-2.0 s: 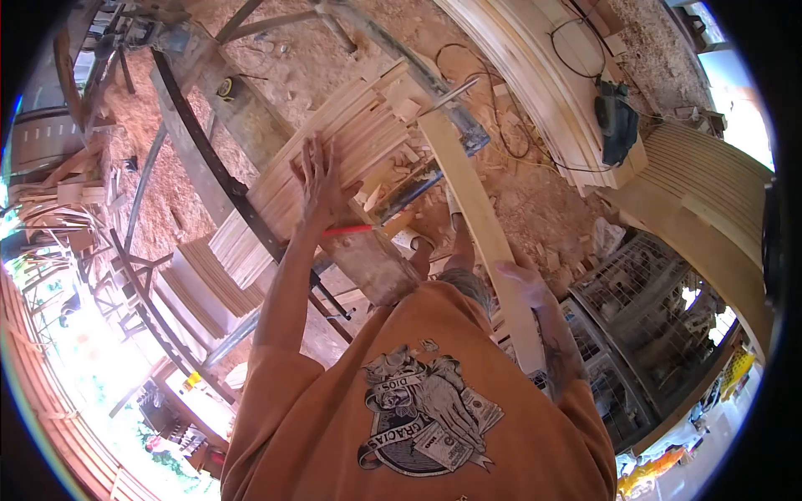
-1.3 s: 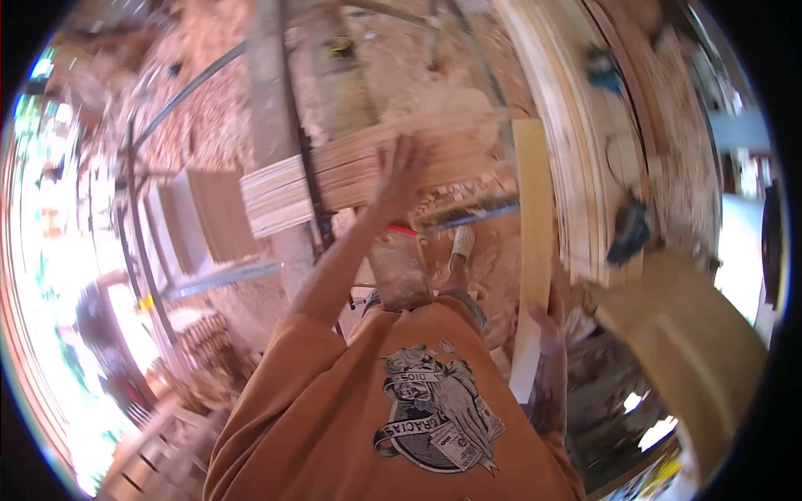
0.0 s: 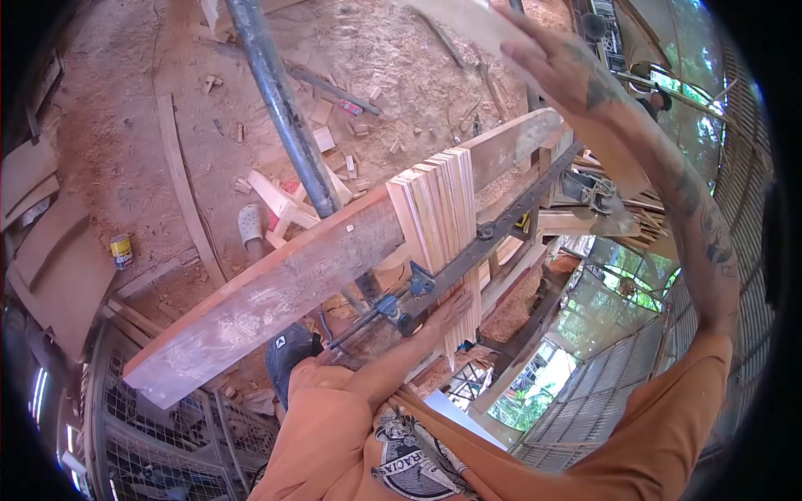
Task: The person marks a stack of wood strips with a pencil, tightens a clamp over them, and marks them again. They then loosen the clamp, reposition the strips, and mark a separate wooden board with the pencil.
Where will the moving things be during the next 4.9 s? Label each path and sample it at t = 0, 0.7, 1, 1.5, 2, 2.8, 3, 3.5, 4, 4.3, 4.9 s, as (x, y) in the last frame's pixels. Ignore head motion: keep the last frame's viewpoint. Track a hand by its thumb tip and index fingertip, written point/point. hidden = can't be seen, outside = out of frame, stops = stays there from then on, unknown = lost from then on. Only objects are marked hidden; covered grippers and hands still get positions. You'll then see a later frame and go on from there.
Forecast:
long pale wooden board: (533, 56) (507, 148) (513, 151) (517, 141) (493, 116) (503, 147) (519, 155) (529, 244) (487, 283) (482, 278) (390, 305)
left hand: (452, 317)/(472, 300) (450, 318)/(471, 302) (450, 317)/(471, 302) (448, 317)/(471, 302) (452, 316)/(472, 301) (450, 315)/(470, 303) (450, 313)/(468, 302) (384, 406)/(394, 394) (149, 381)/(127, 375) (149, 372)/(130, 365) (214, 404)/(180, 380)
right hand: (506, 57)/(493, 25) (494, 150)/(481, 127) (506, 157)/(495, 132) (503, 140)/(489, 116) (480, 114)/(460, 89) (478, 140)/(466, 122) (486, 149)/(475, 127) (517, 297)/(508, 278) (498, 305)/(483, 280) (486, 300)/(475, 280) (387, 377)/(376, 358)

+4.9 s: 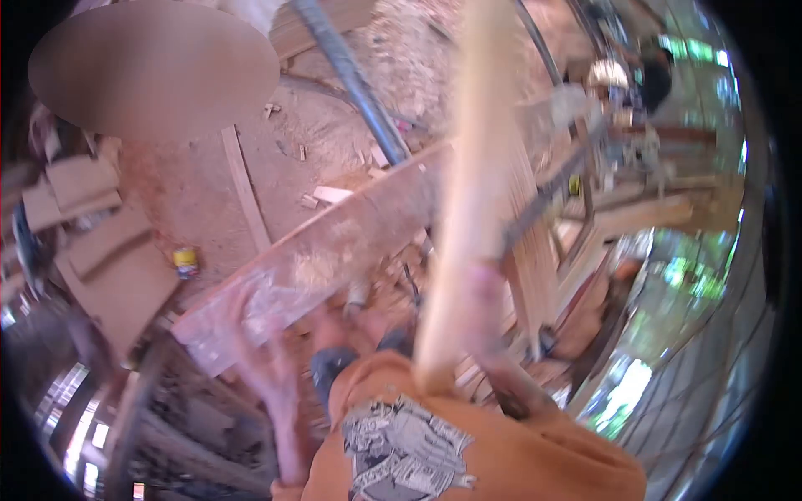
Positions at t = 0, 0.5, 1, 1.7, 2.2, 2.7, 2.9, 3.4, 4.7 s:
long pale wooden board: (471, 194) (293, 277) (552, 293) (549, 322) (554, 321) (538, 309) (540, 312) (550, 322) (550, 316)
red pencil: (489, 277) (489, 277) (497, 320) (516, 352) (509, 353) (512, 343) (511, 345) (509, 354) (513, 368)
left hand: (279, 314)/(242, 292) (320, 282)/(307, 258) (550, 312)/(553, 287) (559, 310)/(563, 283) (570, 314)/(572, 300) (546, 285)/(546, 261) (551, 289)/(552, 266) (569, 311)/(567, 297) (565, 308)/(564, 294)
right hand: (480, 275)/(465, 269) (509, 298)/(520, 296) (498, 338)/(493, 338) (530, 362)/(526, 354) (524, 361)/(519, 351) (523, 359)/(522, 350) (524, 359)/(521, 351) (521, 363)/(514, 356) (523, 368)/(516, 363)

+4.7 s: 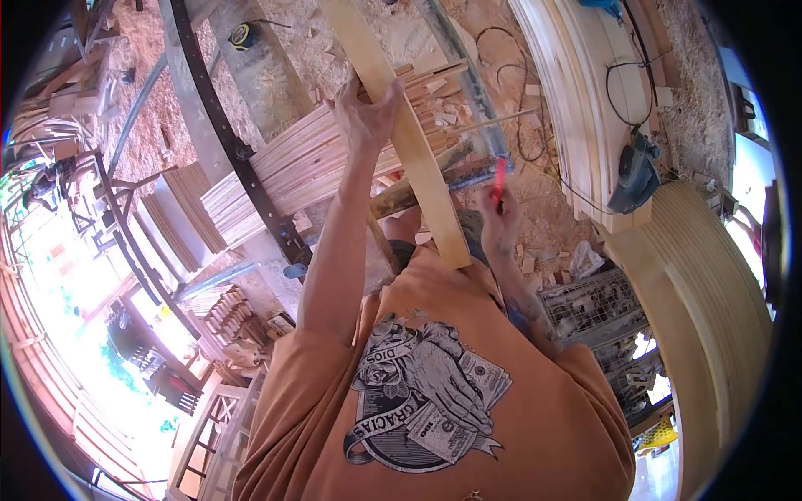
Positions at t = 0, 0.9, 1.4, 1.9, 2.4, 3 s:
long pale wooden board: (402, 123) (403, 125) (405, 130) (404, 130) (406, 134) (540, 219)
red pencil: (499, 182) (451, 155) (432, 109) (417, 97) (483, 205) (539, 312)
left hand: (397, 82)/(377, 71) (387, 77)/(371, 73) (389, 76)/(372, 70) (392, 75)/(376, 68) (387, 75)/(376, 65) (354, 169)/(330, 139)
right hand: (482, 194)/(479, 190) (435, 138)/(431, 132) (413, 93)/(416, 90) (402, 85)/(404, 73) (461, 202)/(463, 202) (506, 314)/(532, 293)

